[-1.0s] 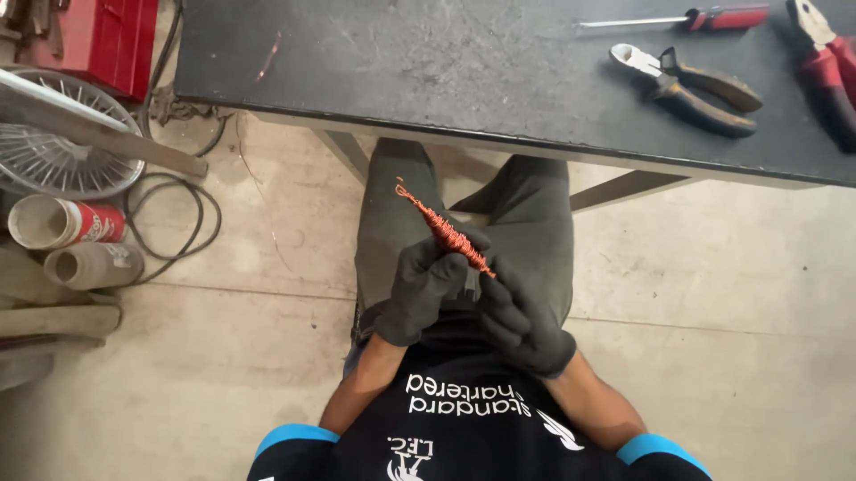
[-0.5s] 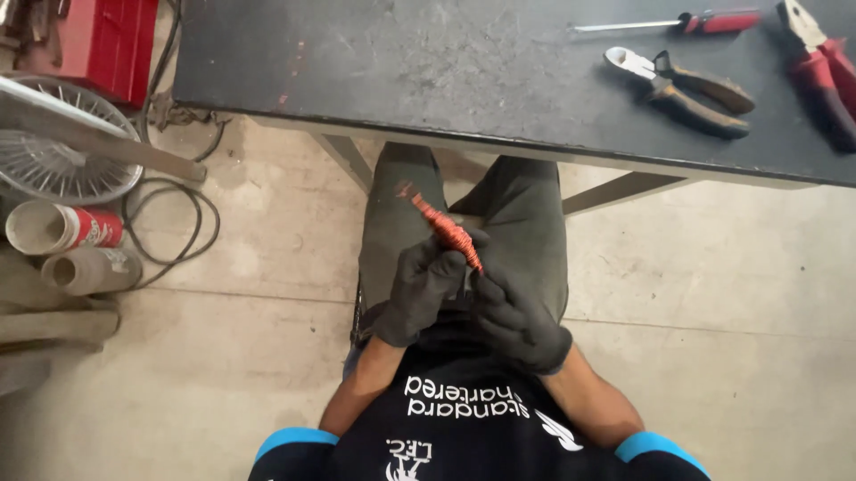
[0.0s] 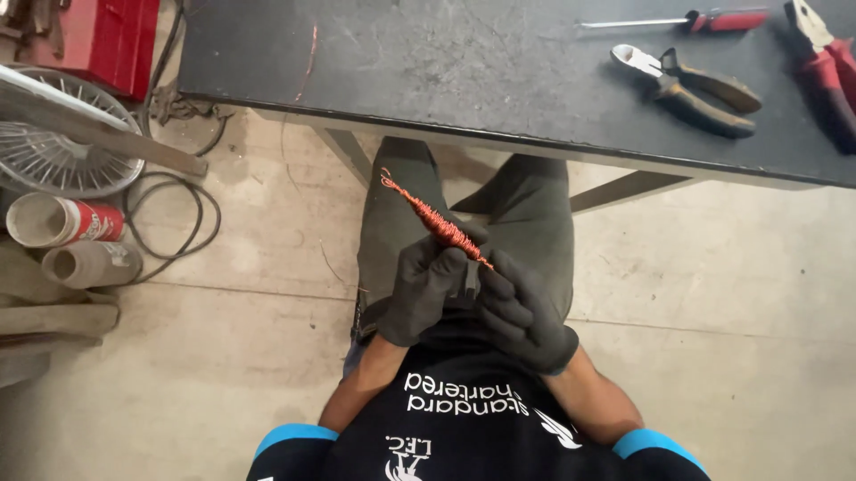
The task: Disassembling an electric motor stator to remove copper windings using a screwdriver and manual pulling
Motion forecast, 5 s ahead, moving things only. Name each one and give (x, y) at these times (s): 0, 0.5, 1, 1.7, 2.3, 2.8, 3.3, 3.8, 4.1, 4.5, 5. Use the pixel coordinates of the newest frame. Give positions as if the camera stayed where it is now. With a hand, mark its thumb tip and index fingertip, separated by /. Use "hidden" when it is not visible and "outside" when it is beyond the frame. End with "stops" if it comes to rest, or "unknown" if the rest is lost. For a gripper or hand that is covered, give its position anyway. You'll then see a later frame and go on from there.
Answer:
coiled copper wire bundle: (444, 227) (435, 227) (439, 211) (435, 234) (445, 238) (436, 232) (457, 228) (449, 227) (446, 230) (464, 219) (450, 226)
left hand: (473, 239)/(476, 252) (464, 254)/(460, 258) (462, 221)/(463, 246) (474, 259)/(467, 288) (485, 261)/(470, 289) (489, 271)/(485, 295) (481, 257)/(471, 296) (486, 255)/(478, 285) (482, 261)/(479, 277) (492, 261)/(495, 278) (482, 262)/(480, 286)
right hand: (498, 249)/(515, 291) (488, 255)/(479, 266) (482, 256)/(461, 285) (483, 269)/(498, 305) (501, 283)/(487, 274) (501, 282)/(505, 313) (483, 275)/(491, 303) (491, 279)/(470, 275) (497, 267)/(479, 249) (495, 249)/(499, 293) (508, 257)/(524, 293)

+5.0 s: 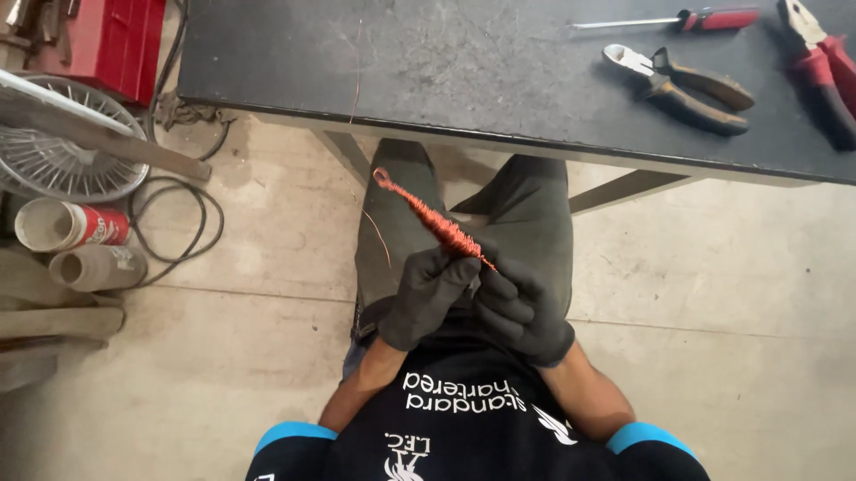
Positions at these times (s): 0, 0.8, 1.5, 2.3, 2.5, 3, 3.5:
left hand: (475, 263)/(474, 286) (477, 253)/(486, 258) (479, 246)/(480, 273) (478, 256)/(472, 277) (477, 257)/(474, 273) (485, 257)/(475, 284) (495, 253)/(485, 280)
right hand: (501, 257)/(517, 292) (476, 276)/(471, 263) (489, 263)/(476, 268) (495, 258)/(465, 241) (487, 259)/(474, 247) (487, 270)/(466, 245) (498, 266)/(502, 284)

